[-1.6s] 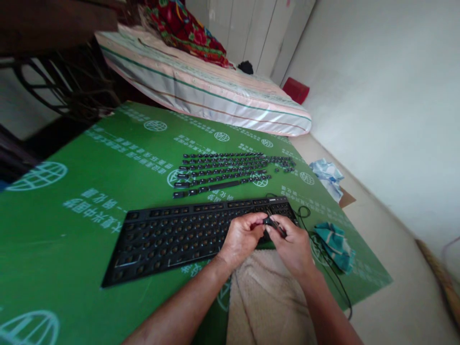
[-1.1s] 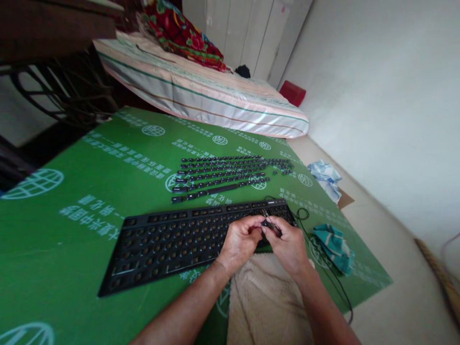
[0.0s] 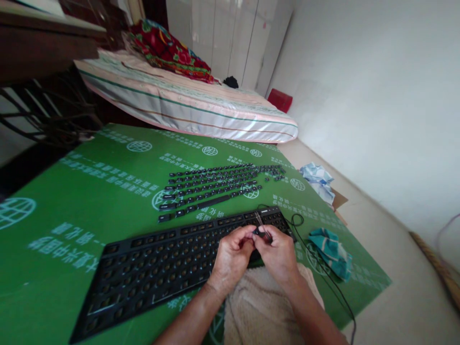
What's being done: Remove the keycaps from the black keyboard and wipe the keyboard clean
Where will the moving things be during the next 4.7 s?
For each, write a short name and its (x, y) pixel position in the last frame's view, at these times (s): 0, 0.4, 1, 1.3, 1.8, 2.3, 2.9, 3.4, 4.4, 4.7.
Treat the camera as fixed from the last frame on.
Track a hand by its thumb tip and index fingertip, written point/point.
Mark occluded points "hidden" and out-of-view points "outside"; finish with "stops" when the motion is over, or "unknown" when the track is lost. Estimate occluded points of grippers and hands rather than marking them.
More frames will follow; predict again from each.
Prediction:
keycap puller with black handle and metal prongs: (263, 229) (270, 211) (267, 179) stops
small black keycap: (256, 232) (264, 214) hidden hidden hidden hidden hidden hidden hidden hidden
left hand: (252, 240)/(258, 230) (253, 242)/(256, 227) (253, 242)/(261, 235) (254, 243)/(262, 237) (249, 240)/(255, 230) (248, 236)/(249, 225) stops
right hand: (257, 235)/(255, 231) (266, 216)/(263, 218) (266, 188)/(266, 190) (265, 188)/(266, 191) (267, 187)/(267, 190) stops

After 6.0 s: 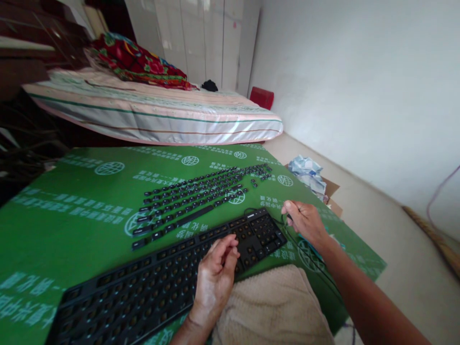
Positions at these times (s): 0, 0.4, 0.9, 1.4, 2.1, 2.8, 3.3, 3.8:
keycap puller with black handle and metal prongs: (288, 217) (288, 220) (284, 218) (279, 228) (282, 237) (285, 241) stops
right hand: (285, 204)/(283, 216) (288, 208)/(287, 224) (279, 209)/(279, 216) (276, 221)/(277, 226) (281, 232)/(281, 239) (284, 238)/(286, 245) stops

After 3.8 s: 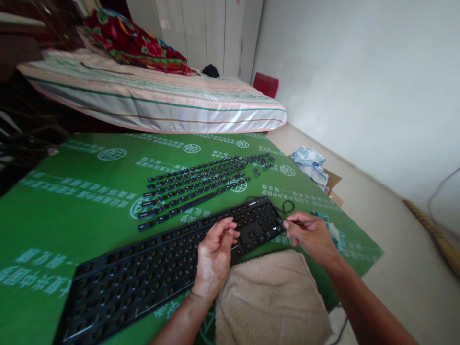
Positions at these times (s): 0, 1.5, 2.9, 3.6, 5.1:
keycap puller with black handle and metal prongs: (285, 225) (273, 234) (272, 232) (277, 233) (282, 235)
left hand: (233, 229)/(234, 220) (233, 230)/(236, 221) (245, 239)/(253, 230) (259, 246)/(264, 243) (255, 236)/(255, 230)
right hand: (283, 223)/(285, 229) (268, 234)/(271, 241) (265, 235)/(261, 234) (269, 235)/(267, 236) (270, 229)/(263, 226)

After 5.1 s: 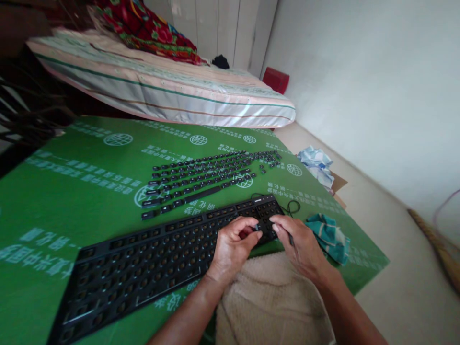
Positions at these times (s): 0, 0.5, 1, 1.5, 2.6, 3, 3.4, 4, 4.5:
keycap puller with black handle and metal prongs: (287, 235) (274, 227) (272, 228) (267, 225) (277, 183) (270, 168) stops
small black keycap: (258, 227) (255, 227) (254, 225) (256, 224) (270, 183) hidden hidden hidden hidden
left hand: (260, 233)/(260, 227) (258, 232)/(258, 227) (257, 232)/(256, 223) (254, 228)/(257, 221) (253, 226)/(250, 217) (250, 228)/(248, 219) stops
right hand: (276, 227)/(268, 224) (262, 231)/(256, 232) (262, 234)/(254, 230) (258, 229)/(254, 222) (270, 188)/(270, 183) (268, 177)/(266, 173) (266, 174)/(265, 170) stops

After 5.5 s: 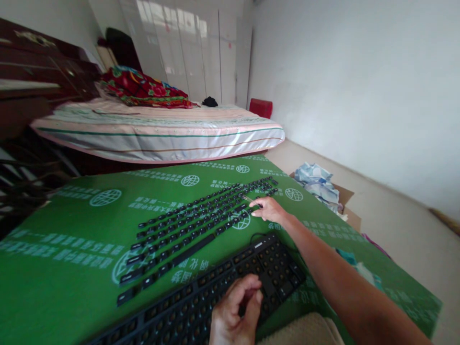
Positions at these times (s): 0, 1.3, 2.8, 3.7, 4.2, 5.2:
keycap puller with black handle and metal prongs: (254, 205) (255, 201) (255, 201) (256, 202) (257, 202) (299, 250)
right hand: (253, 216)/(249, 208) (255, 210)/(251, 205) (256, 211)/(251, 205) (257, 210)/(251, 205) (257, 210)/(253, 202) (295, 237)/(297, 250)

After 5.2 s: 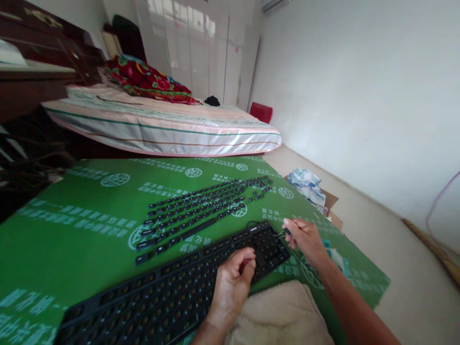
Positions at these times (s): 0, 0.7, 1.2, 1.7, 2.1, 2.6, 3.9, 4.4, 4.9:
keycap puller with black handle and metal prongs: (286, 232) (295, 255) (294, 255) (288, 250) (292, 249) (290, 246) (284, 241) (284, 239) (290, 234)
left hand: (252, 261)/(257, 254) (252, 259)/(254, 250) (253, 260)/(255, 251) (254, 261)/(257, 253) (254, 261)/(259, 252) (262, 272)/(269, 262) (271, 273)/(274, 268) (277, 268)/(275, 269) (279, 269)/(276, 268)
right hand: (284, 221)/(284, 233) (294, 253)/(295, 254) (292, 263)/(285, 262) (287, 259)/(278, 260) (290, 258)/(281, 258) (284, 254)/(281, 257) (274, 236)/(277, 251) (275, 233)/(278, 247) (282, 228)/(282, 246)

